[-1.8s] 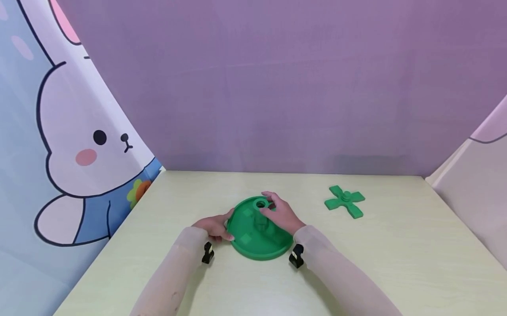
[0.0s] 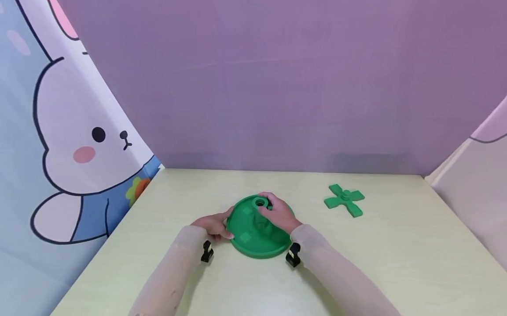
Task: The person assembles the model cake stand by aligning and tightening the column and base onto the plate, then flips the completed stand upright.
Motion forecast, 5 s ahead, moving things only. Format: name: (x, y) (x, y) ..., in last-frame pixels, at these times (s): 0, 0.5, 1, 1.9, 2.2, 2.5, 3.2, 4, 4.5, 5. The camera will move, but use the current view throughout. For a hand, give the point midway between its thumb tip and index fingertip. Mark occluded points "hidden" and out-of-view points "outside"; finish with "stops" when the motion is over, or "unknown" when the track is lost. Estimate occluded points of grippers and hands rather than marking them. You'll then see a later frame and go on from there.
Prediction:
green cross-shaped base: (345, 199) (345, 199) (345, 199) (345, 199) (345, 199) (345, 199) (346, 189) (344, 187) (339, 190) (334, 189)
right hand: (256, 201) (256, 202) (259, 197) (329, 182) (348, 186) (356, 193) (352, 203) (349, 202) (346, 202) (341, 198)

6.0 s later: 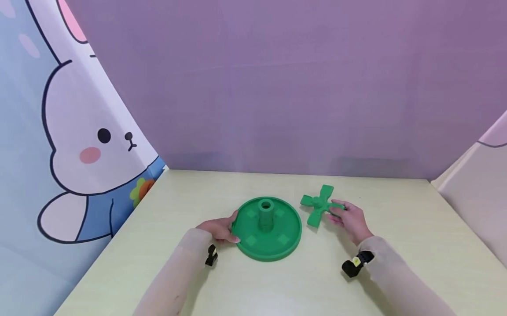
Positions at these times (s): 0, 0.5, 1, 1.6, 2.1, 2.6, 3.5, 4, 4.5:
green cross-shaped base: (321, 205) (308, 197) (295, 194) (285, 190) (280, 190) (274, 189) (265, 196) stops
right hand: (330, 204) (316, 198) (302, 195) (294, 192) (291, 192) (287, 193) (275, 202) (274, 206) (274, 207)

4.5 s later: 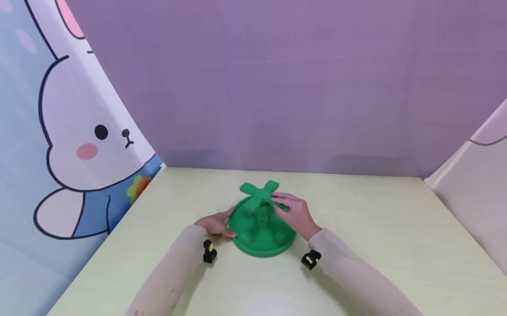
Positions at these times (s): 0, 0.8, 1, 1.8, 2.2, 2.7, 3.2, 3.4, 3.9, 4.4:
right hand: (271, 204) (269, 208) (267, 210) (268, 198) (267, 199) (267, 199) (266, 199) (266, 200) (264, 203) (265, 190)

